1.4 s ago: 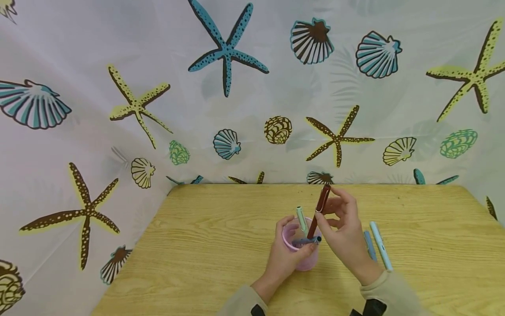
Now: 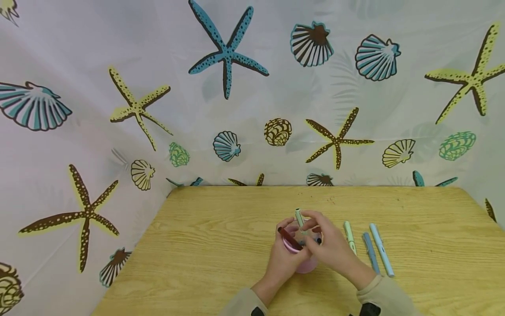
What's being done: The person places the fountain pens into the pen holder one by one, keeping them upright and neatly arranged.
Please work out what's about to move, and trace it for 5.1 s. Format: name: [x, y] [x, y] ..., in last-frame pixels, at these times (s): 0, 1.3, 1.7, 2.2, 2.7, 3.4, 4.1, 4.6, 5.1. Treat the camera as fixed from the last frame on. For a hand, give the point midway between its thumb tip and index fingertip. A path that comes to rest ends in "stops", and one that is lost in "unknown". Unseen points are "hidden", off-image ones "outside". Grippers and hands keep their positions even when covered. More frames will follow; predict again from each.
right hand: [285, 217] [306, 217] [315, 221] [327, 224] [344, 220] [352, 225] [351, 230] [352, 231] [354, 224]

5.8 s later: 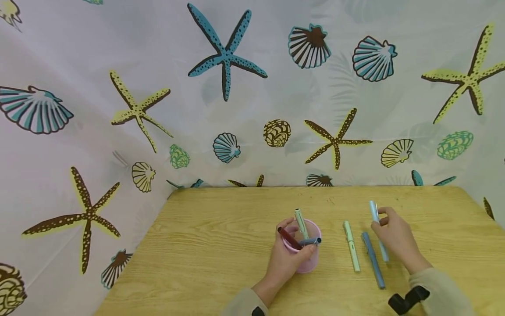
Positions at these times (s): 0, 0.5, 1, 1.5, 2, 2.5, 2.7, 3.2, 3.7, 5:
light blue fountain pen: [379, 231] [368, 226] [355, 219] [341, 215] [329, 209] [314, 207] [307, 213] [300, 222] [300, 237] [303, 236]
right hand: [349, 210] [340, 204] [329, 200] [318, 198] [308, 193] [295, 193] [289, 198] [281, 209] [280, 215] [315, 210]

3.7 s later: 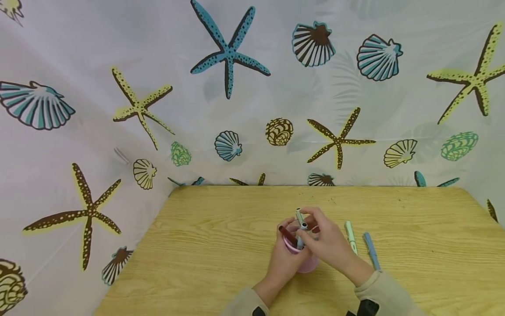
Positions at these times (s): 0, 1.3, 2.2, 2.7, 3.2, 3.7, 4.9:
dark blue fountain pen: [372, 254] [372, 254] [372, 254] [372, 254] [379, 265] [380, 264] [379, 254]
right hand: [281, 215] [317, 210] [338, 216] [342, 225] [344, 231] [344, 234] [344, 224]

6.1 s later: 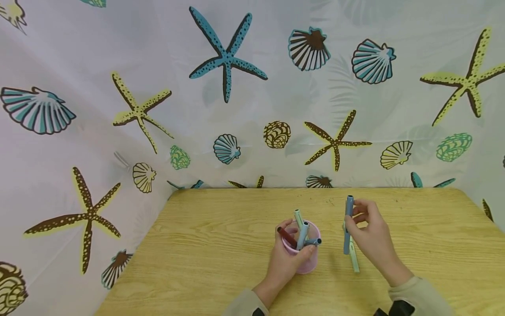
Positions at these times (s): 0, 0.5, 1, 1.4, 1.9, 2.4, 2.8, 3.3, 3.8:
dark blue fountain pen: [348, 225] [335, 212] [320, 213] [317, 222] [316, 227] [311, 227] stops
right hand: [326, 205] [317, 196] [305, 198] [299, 207] [297, 214] [301, 215] [309, 215] [317, 215] [324, 219]

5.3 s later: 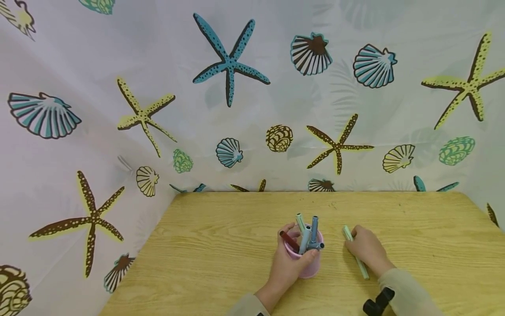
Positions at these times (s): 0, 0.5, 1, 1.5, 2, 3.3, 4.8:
pale green fountain pen: [356, 252] [355, 250] [354, 246] [351, 239] [347, 232] [321, 219] [292, 242]
right hand: [327, 232] [326, 228] [325, 222] [323, 214] [320, 209] [303, 205] [288, 221]

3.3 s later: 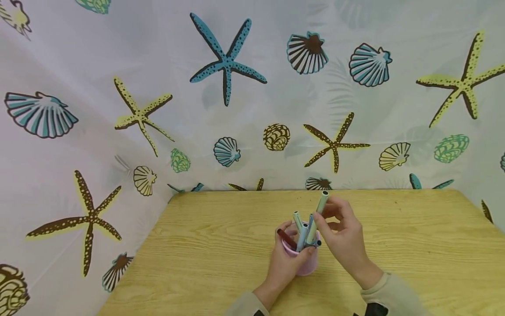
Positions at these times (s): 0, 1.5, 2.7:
pale green fountain pen: [317, 217] [289, 240] [289, 240]
right hand: [299, 203] [285, 219] unknown

